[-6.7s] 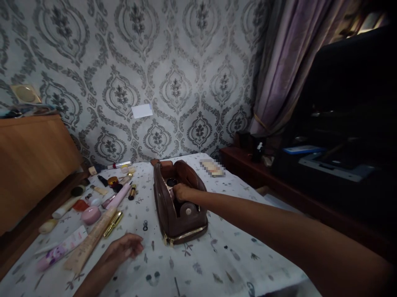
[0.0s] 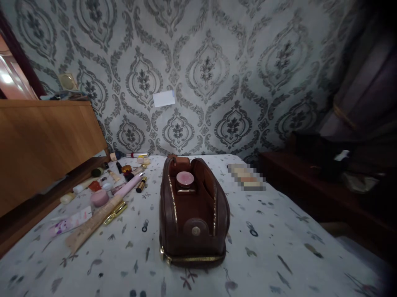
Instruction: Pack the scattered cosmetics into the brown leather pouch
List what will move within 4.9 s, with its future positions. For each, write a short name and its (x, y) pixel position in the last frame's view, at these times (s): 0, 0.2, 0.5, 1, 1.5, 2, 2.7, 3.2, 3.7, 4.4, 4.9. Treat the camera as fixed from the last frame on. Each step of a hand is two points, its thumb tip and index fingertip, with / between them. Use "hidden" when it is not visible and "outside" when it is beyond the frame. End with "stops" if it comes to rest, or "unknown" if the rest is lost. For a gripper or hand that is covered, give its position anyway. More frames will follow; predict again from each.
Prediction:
pink cream jar: (100, 198) (100, 198) (100, 198) (100, 198) (96, 187) (122, 210) (126, 212) (129, 217) (141, 198) (185, 184) (184, 188)

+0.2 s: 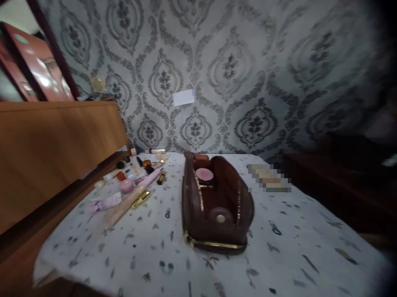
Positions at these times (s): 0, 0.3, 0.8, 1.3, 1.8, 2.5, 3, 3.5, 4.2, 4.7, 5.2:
pink cream jar: (127, 186) (127, 186) (127, 186) (125, 177) (149, 198) (153, 200) (155, 205) (176, 186) (207, 180) (207, 184) (207, 188)

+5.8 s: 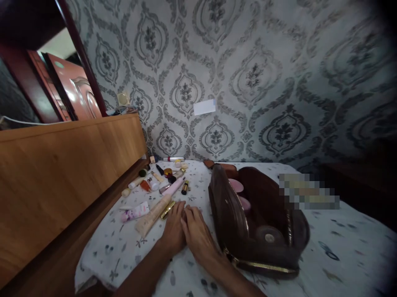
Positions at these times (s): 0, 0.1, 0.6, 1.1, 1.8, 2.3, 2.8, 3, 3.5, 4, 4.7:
red jar with gold lid: (168, 172) (168, 172) (168, 172) (168, 172) (168, 172) (168, 172) (167, 170) (173, 180) (188, 206) (184, 211) (184, 212)
left hand: (189, 221)/(191, 208) (187, 219)/(187, 203) (187, 218)/(189, 203) (189, 218)/(192, 205) (169, 185)/(170, 175) (166, 175)/(169, 166) (169, 173)/(169, 168) (173, 179)/(173, 174) (187, 201)/(186, 206) (181, 201)/(182, 211) (181, 200)/(180, 214)
right hand: (185, 219)/(180, 213) (183, 218)/(178, 215) (186, 218)/(183, 216) (187, 219)/(183, 218) (183, 217)/(191, 232) unknown

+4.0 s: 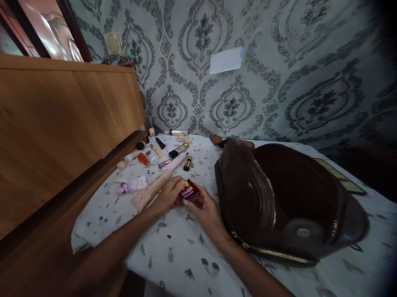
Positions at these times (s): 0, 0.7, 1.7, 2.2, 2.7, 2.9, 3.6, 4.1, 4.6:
red jar with gold lid: (188, 190) (188, 191) (191, 191) (192, 190) (189, 186) (186, 185) (206, 185) (232, 174) (329, 145)
left hand: (186, 179)/(185, 190) (186, 179)/(183, 192) (188, 182)/(189, 189) (189, 183)/(191, 183) (185, 180)/(189, 180) (181, 176)/(187, 184) (211, 190)/(210, 173) (234, 173)/(225, 158) (322, 233)/(322, 223)
right hand: (184, 199)/(190, 184) (184, 200)/(189, 185) (185, 199)/(190, 184) (186, 199)/(192, 185) (188, 200)/(192, 183) (192, 201)/(193, 183) (194, 196)/(193, 188) (221, 184)/(228, 158) (308, 154)/(315, 139)

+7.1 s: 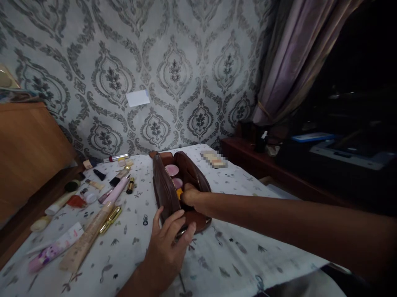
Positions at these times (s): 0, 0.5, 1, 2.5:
left hand: (181, 233)/(195, 225) (181, 234)/(195, 226) (179, 235)/(194, 224) (137, 221)/(139, 203)

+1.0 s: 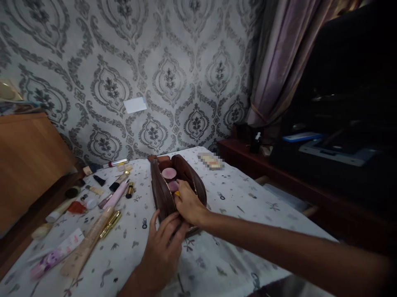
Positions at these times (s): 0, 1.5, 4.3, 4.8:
pale green jar with dark lid: (72, 193) (72, 193) (74, 188) (91, 189)
left hand: (176, 235)/(189, 224) (137, 225)/(138, 206) (79, 189)/(75, 186) (92, 186)/(90, 184)
right hand: (176, 193)/(172, 184) (131, 227)/(127, 223) unknown

